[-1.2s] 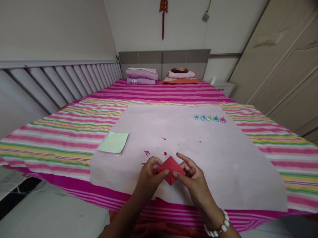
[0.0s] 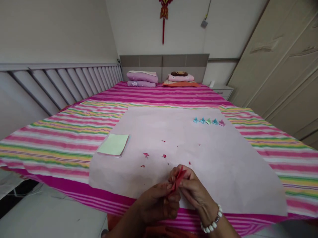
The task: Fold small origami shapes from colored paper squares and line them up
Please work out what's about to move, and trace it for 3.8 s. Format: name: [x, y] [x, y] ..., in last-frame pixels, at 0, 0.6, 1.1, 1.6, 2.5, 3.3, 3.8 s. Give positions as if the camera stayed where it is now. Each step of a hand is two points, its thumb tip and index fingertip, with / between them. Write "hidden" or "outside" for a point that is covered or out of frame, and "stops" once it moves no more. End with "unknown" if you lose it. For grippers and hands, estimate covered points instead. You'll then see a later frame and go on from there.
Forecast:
red origami paper: [177, 180] [169, 172] [169, 175] [169, 182] [169, 179] [167, 175] [166, 169]
left hand: [172, 187]/[174, 192] [170, 175]/[171, 174] [169, 174]/[172, 177] [164, 173]/[173, 176] [169, 174]/[166, 165] [163, 163]/[166, 168] [169, 172]/[165, 179]
right hand: [175, 183]/[175, 175] [173, 173]/[174, 168] [172, 173]/[173, 171] [175, 179]/[175, 175] [171, 174]/[171, 178] [172, 170]/[173, 178] [172, 172]/[175, 180]

